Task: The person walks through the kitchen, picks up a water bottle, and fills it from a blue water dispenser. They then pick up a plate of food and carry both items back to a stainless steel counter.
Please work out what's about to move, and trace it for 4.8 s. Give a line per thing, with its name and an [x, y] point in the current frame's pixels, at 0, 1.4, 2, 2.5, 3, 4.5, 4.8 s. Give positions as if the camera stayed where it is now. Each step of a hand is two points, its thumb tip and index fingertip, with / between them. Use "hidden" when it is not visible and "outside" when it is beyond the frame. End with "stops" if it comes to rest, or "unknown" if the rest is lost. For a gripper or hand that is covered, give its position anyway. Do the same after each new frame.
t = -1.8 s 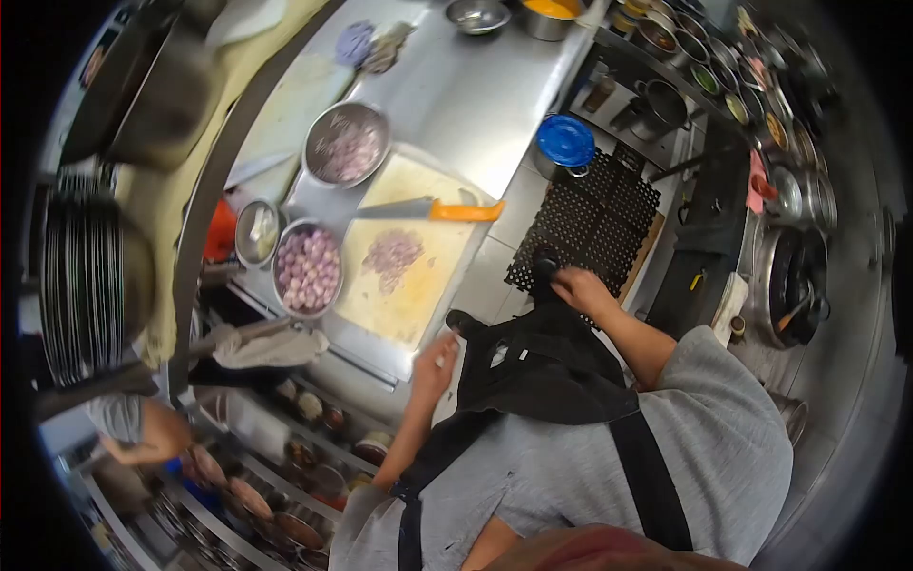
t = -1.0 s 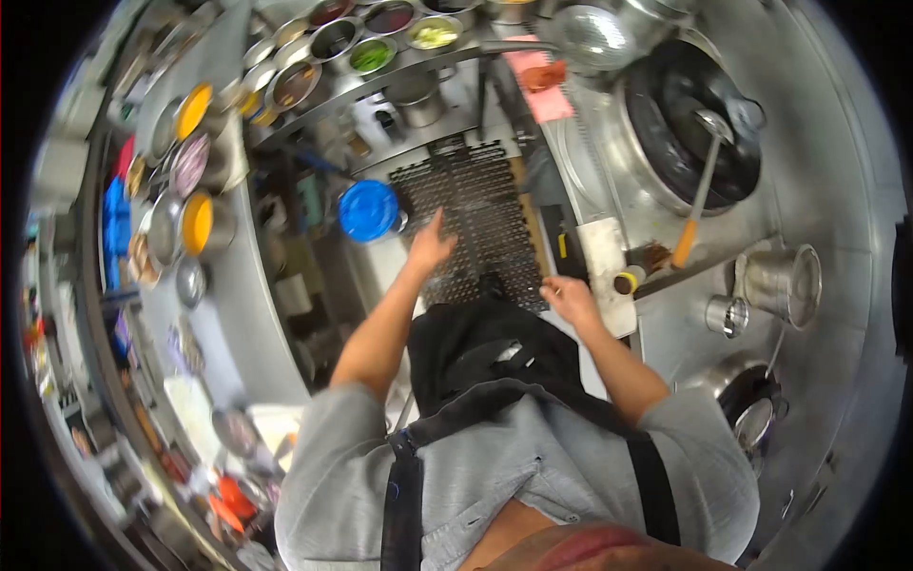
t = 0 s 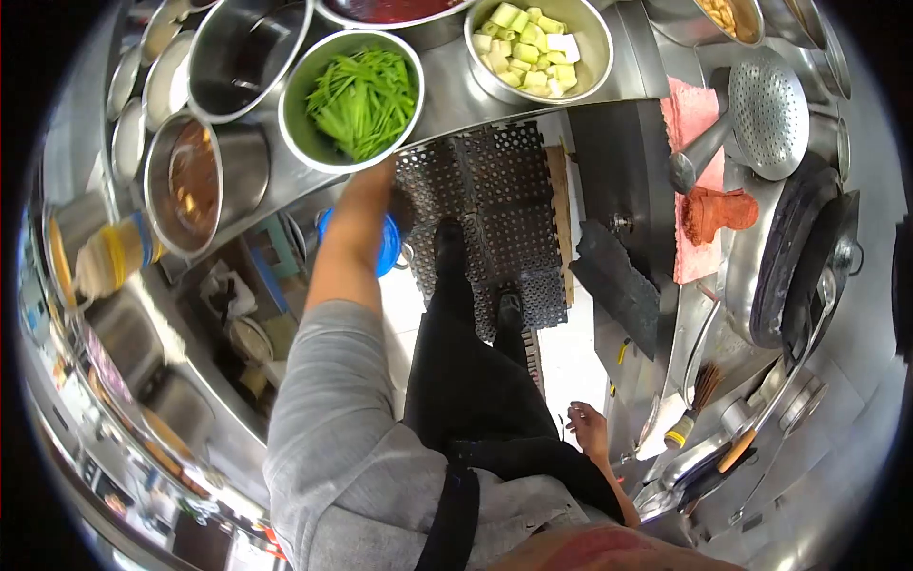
stainless steel water bottle: hidden [424, 498] [457, 541] [409, 562] [354, 555] [330, 541] [325, 544]
left hand: [397, 138]/[389, 127] [447, 494]/[437, 486] [464, 538]/[459, 533] [412, 558]/[408, 554] [356, 553]/[354, 548] [331, 542]/[337, 539] [326, 544]/[331, 542]
right hand: [570, 408]/[570, 403] [535, 453]/[535, 439] [443, 566]/[444, 560] [404, 569]/[406, 564] outside/[347, 567] [275, 538]/[273, 535] [270, 536]/[268, 533]

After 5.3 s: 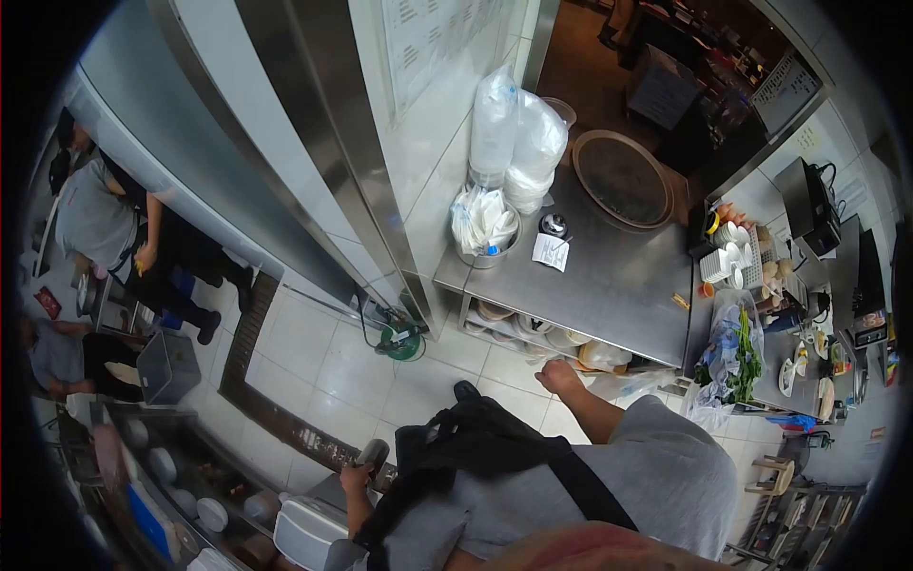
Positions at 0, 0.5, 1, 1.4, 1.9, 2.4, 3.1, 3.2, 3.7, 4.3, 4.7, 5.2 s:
stainless steel water bottle: [371, 458] [380, 461] [367, 496] [339, 520] [312, 487] [248, 410] [190, 358] [179, 350] [167, 304] [170, 232] [171, 187] [185, 179]
left hand: [372, 463]/[356, 459] [384, 467]/[373, 471] [370, 504]/[357, 504] [345, 527]/[336, 525] [313, 495]/[304, 492] [250, 421]/[242, 421] [189, 366]/[188, 371] [178, 357]/[178, 363] [163, 312]/[162, 316] [164, 238]/[165, 240] [165, 190]/[168, 189] [178, 183]/[182, 181]
right hand: [535, 374]/[546, 375] [535, 371]/[544, 369] [459, 380]/[464, 377] [388, 428]/[394, 423] [381, 405]/[388, 401] [293, 341]/[300, 337] [231, 293]/[238, 290] [217, 284]/[224, 281] [203, 245]/[209, 244] [198, 69]/[201, 56] [209, 65]/[216, 53] [197, 102]/[202, 103]

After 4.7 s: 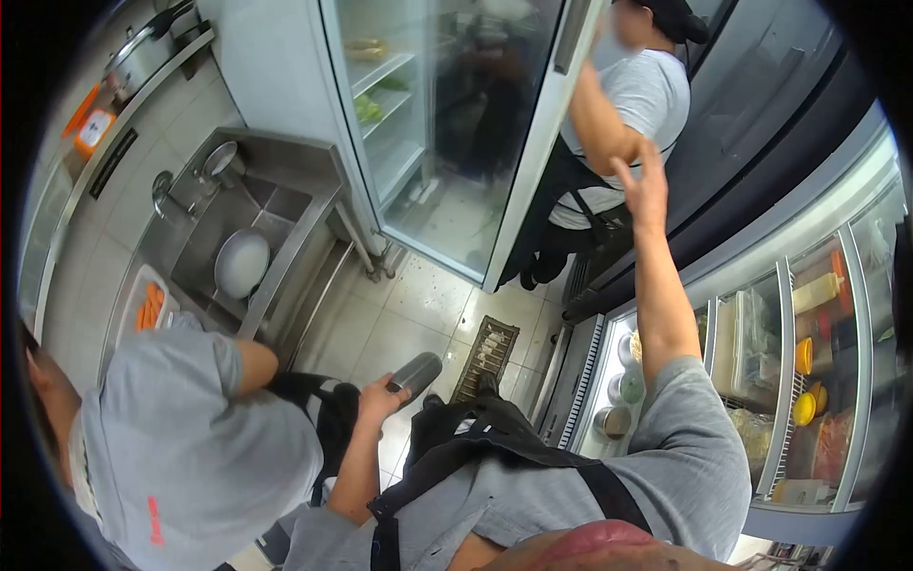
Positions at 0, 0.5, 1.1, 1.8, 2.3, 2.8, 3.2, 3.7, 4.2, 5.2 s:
stainless steel water bottle: [412, 377] [453, 365] [472, 357] [552, 339] [577, 321] [572, 339] [574, 344] [570, 346] [565, 332] [563, 331]
black bottle lid with teal button: hidden hidden hidden [564, 291] [581, 292] [556, 329] [559, 332] [554, 335] [548, 319] [548, 316]
left hand: [411, 391]/[390, 372] [445, 377]/[427, 358] [457, 363]/[448, 337] [518, 311]/[514, 274] [477, 344]/[470, 317] [428, 359]/[424, 343] [392, 398]/[384, 396] [427, 385]/[423, 384] [429, 399]/[423, 402] [418, 367]/[415, 371]
right hand: [609, 162]/[628, 141] [535, 224]/[538, 227] [495, 310]/[501, 260] [539, 352]/[560, 307] [558, 342]/[585, 304] [555, 357]/[586, 308] [559, 364]/[588, 321] [556, 366]/[583, 323] [553, 353]/[577, 307] [554, 352]/[576, 307]

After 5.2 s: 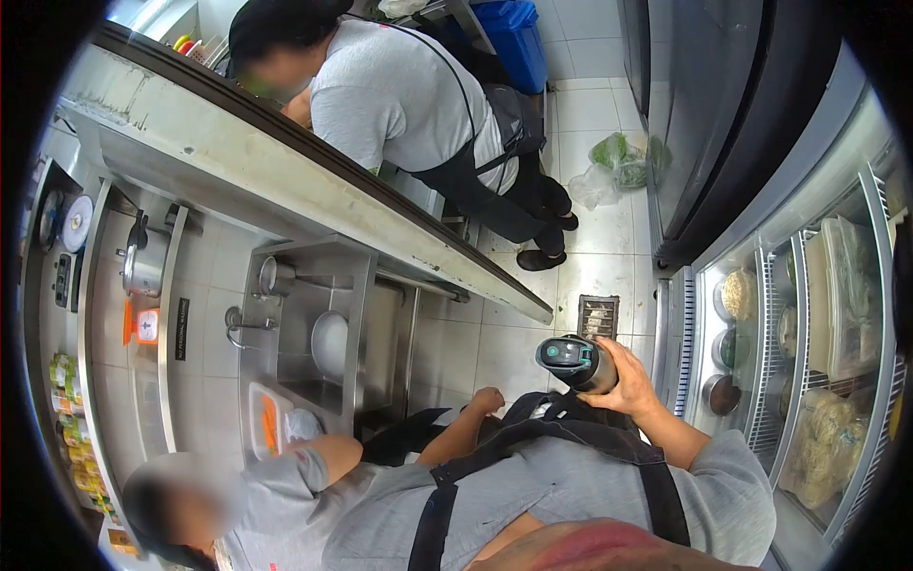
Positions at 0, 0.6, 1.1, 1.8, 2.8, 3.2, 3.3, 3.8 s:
stainless steel water bottle: [589, 368] [590, 356] [586, 346] [555, 372] [632, 473] [690, 529] [703, 538] outside
black bottle lid with teal button: [566, 357] [567, 346] [565, 337] [537, 356] [619, 456] [687, 515] [703, 524] [723, 562]
left hand: [500, 396]/[499, 398] [500, 398]/[500, 396] [500, 389]/[498, 392] [495, 423]/[497, 424] [509, 439]/[505, 440] [609, 442]/[610, 439] [650, 482]/[651, 475] [627, 483]/[622, 475]
right hand: [583, 394]/[598, 335] [584, 384]/[599, 324] [583, 374]/[596, 314] [551, 402]/[553, 343] [628, 497]/[652, 463] [681, 546]/[708, 521] [690, 556]/[719, 533] outside

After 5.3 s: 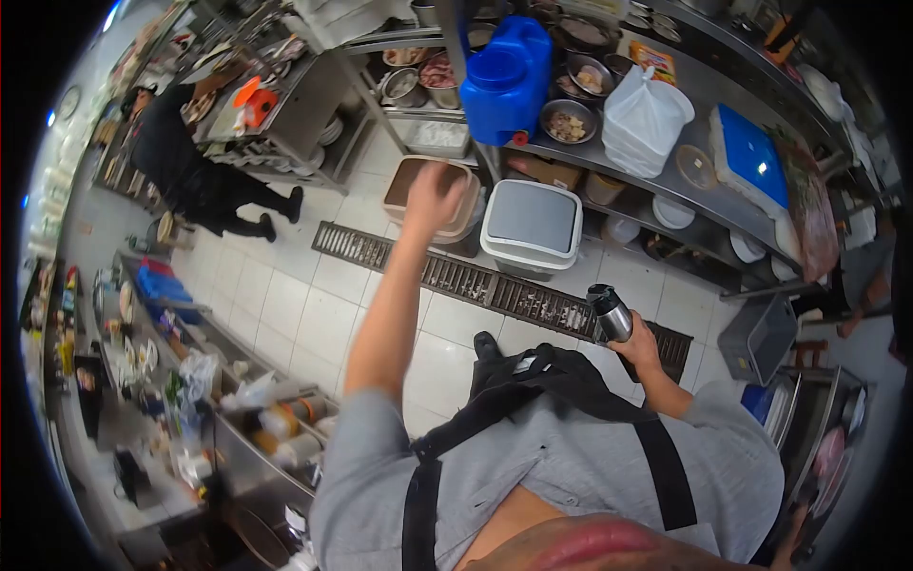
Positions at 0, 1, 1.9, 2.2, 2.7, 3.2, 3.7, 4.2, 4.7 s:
stainless steel water bottle: [613, 317] [563, 325] [558, 180] [543, 182] [550, 186] [577, 205] [568, 199] [546, 178] [535, 176]
black bottle lid with teal button: [602, 298] [548, 293] [535, 156] [518, 171] [509, 141] [497, 53] [489, 57] stops
left hand: [465, 184]/[446, 163] [560, 293]/[589, 268] [542, 140]/[553, 103] [525, 139]/[519, 129] [520, 137]/[505, 123] [505, 61]/[490, 37] [530, 148]/[511, 149] [525, 140]/[515, 148] [503, 133]/[511, 159]
right hand: [610, 344]/[627, 310] [554, 347]/[580, 294] [562, 205]/[566, 158] [549, 206]/[551, 159] [556, 209]/[566, 164] [572, 226]/[591, 189] [566, 216]/[583, 190] [549, 194]/[561, 168] [539, 193]/[550, 166]

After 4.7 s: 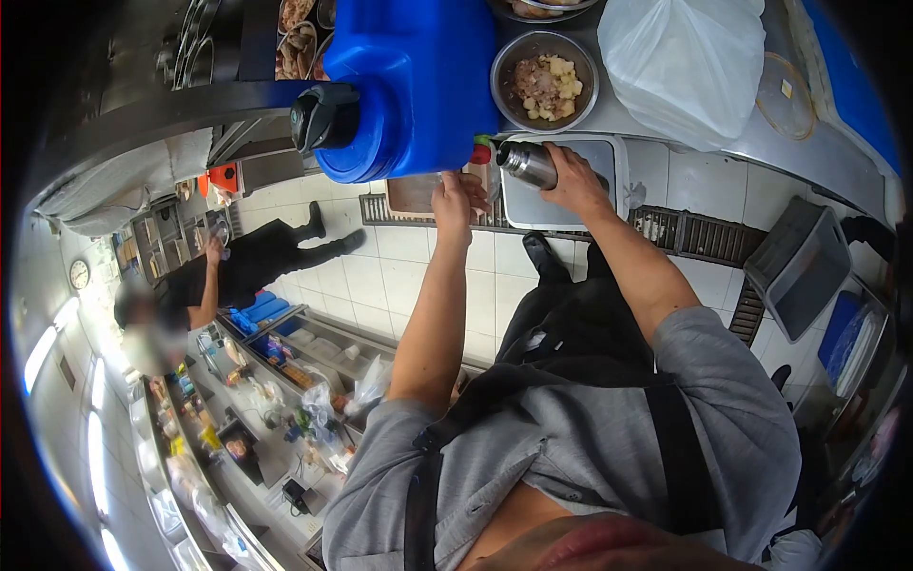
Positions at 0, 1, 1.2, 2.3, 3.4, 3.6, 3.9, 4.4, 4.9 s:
left hand: [448, 158]/[480, 180] [465, 182]/[500, 205] [490, 215]/[501, 229] [516, 241]/[511, 239] [433, 211]/[433, 208] [313, 187]/[291, 173] [331, 136]/[266, 97] [345, 135]/[285, 70] [355, 121]/[297, 110]
right hand: [544, 190]/[548, 138] [533, 192]/[537, 142] [532, 192]/[537, 142] [536, 187]/[538, 137] [536, 187]/[538, 137] [535, 187]/[537, 137] [532, 187]/[535, 137] [528, 184]/[530, 133] [533, 188]/[537, 136]

